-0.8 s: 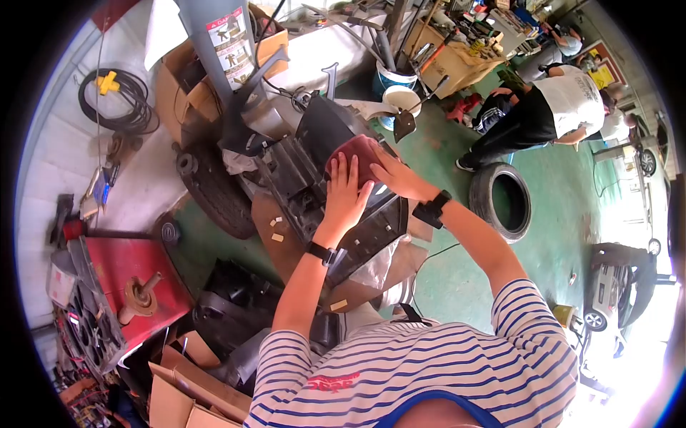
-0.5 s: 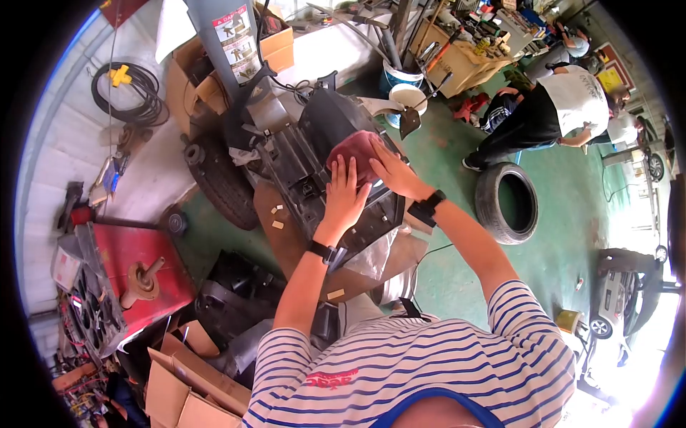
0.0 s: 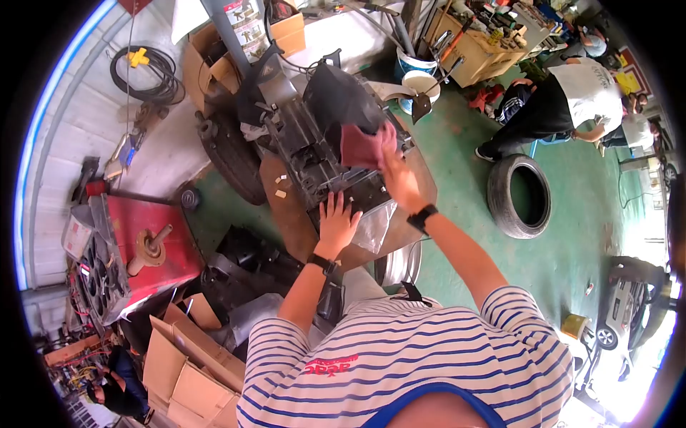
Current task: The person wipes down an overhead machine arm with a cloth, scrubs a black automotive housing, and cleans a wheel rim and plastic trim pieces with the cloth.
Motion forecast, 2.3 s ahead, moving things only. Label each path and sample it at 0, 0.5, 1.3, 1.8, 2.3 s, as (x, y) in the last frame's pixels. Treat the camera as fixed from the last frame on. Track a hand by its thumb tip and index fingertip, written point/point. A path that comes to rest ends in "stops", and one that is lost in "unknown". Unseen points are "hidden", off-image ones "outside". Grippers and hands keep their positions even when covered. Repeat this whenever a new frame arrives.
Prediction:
dark red cloth: (363, 147) (361, 194) (371, 227) (387, 220) (365, 152)
left hand: (359, 216)/(346, 201) (359, 224)/(358, 213) (368, 256)/(365, 242) (371, 240)/(358, 213) (356, 170)/(351, 160)
right hand: (381, 166)/(383, 147) (374, 208)/(378, 205) (385, 241)/(388, 238) (401, 225)/(398, 215) (388, 161)/(380, 133)

